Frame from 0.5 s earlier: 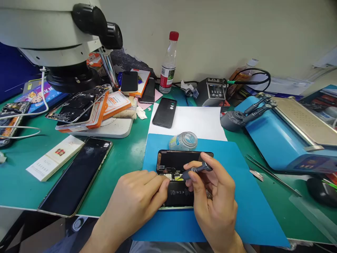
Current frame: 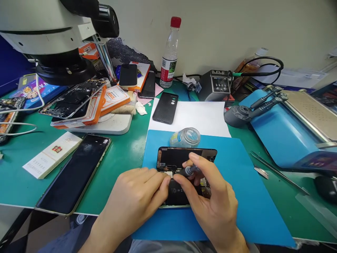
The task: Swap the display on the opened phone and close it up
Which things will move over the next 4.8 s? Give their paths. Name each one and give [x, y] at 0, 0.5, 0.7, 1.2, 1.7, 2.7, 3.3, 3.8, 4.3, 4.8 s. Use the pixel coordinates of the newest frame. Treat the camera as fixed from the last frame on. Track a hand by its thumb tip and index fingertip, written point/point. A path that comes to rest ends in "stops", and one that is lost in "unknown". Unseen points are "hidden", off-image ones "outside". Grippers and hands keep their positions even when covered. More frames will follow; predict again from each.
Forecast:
gray precision screwdriver: [191, 171] [193, 171] [193, 174] [211, 168] [204, 166] [199, 169] [201, 168] [205, 177] [199, 189] [194, 183]
left hand: [164, 177]/[162, 191] [167, 178]/[166, 185] [170, 183]/[173, 184] [170, 179]/[172, 186] [169, 180]/[173, 185] [170, 180]/[174, 184] [170, 179]/[174, 183] [171, 181]/[178, 184] [164, 174]/[169, 180] [165, 176]/[168, 182]
right hand: [182, 172]/[193, 156] [198, 178]/[197, 153] [199, 178]/[199, 156] [203, 169]/[223, 148] [199, 168]/[214, 147] [189, 168]/[206, 152] [202, 172]/[214, 150] [200, 175]/[216, 154] [196, 185]/[186, 179] [191, 175]/[185, 179]

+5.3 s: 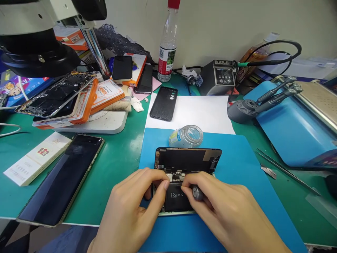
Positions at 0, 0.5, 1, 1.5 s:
opened phone with black display: [184, 181] [188, 183] [178, 183] [178, 183]
gray precision screwdriver: [197, 192] [276, 187] [282, 195] [285, 194]
small metal bracket with yellow sticker: [213, 175] [243, 172] [244, 175] [244, 175]
left hand: [163, 181]/[167, 185] [158, 182]/[164, 190] [241, 197]/[242, 208] [227, 184]/[233, 185]
right hand: [193, 187]/[188, 193] [262, 178]/[250, 168] [288, 188]/[258, 168] [301, 191]/[262, 171]

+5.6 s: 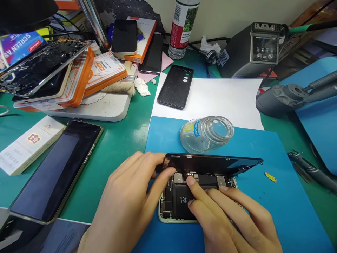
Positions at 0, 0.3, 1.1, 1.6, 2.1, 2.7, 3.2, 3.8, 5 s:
opened phone with black display: [199, 187] [203, 188] [202, 189] [205, 192] [204, 194] [208, 196] [202, 198] [209, 201] [219, 210]
left hand: [167, 166]/[169, 165] [166, 167]/[167, 166] [168, 163]/[161, 149] [169, 166]/[164, 156] [169, 169]/[163, 157] [169, 168]/[162, 157] [163, 207]/[165, 185] [201, 208]/[220, 182] [201, 211]/[227, 185]

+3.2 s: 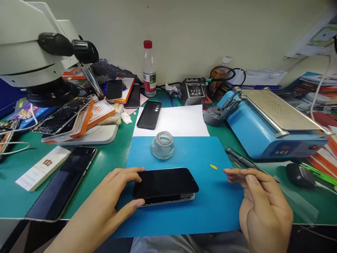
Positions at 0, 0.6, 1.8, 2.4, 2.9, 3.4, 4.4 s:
opened phone with black display: [165, 186] [171, 187] [175, 190] [174, 191] [174, 192] [175, 192] [175, 194]
left hand: [138, 195]/[140, 180] [169, 196]/[173, 170] [166, 196]/[173, 169] [169, 200]/[173, 162] [167, 199]/[173, 163] [166, 199]/[173, 164] [167, 198]/[176, 166]
right hand: [250, 174]/[241, 172] [256, 178]/[241, 176] [252, 174]/[229, 172] [247, 179]/[228, 170] stops

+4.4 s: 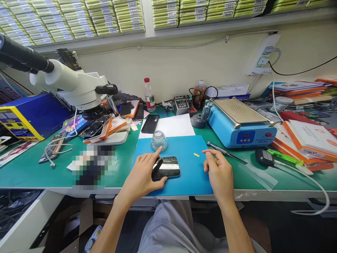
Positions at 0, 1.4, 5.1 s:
left hand: [162, 176]/[163, 146] [162, 175]/[163, 147] [155, 175]/[165, 162]

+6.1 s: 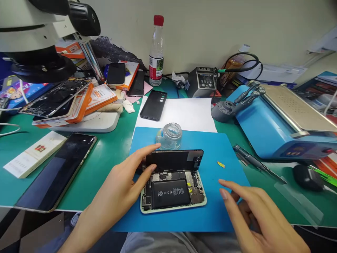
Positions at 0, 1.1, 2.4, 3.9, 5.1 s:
opened phone with black display: [173, 181] [169, 177] [166, 174] [168, 169] [169, 169]
gray precision screwdriver: [254, 161] [254, 161] [267, 162] [197, 161] [196, 163]
left hand: [152, 165]/[159, 144] [148, 158]/[146, 138] unknown
right hand: [228, 196]/[219, 184] [187, 201]/[189, 205] [272, 160]/[270, 153] [195, 164]/[208, 145] [200, 168]/[204, 150]

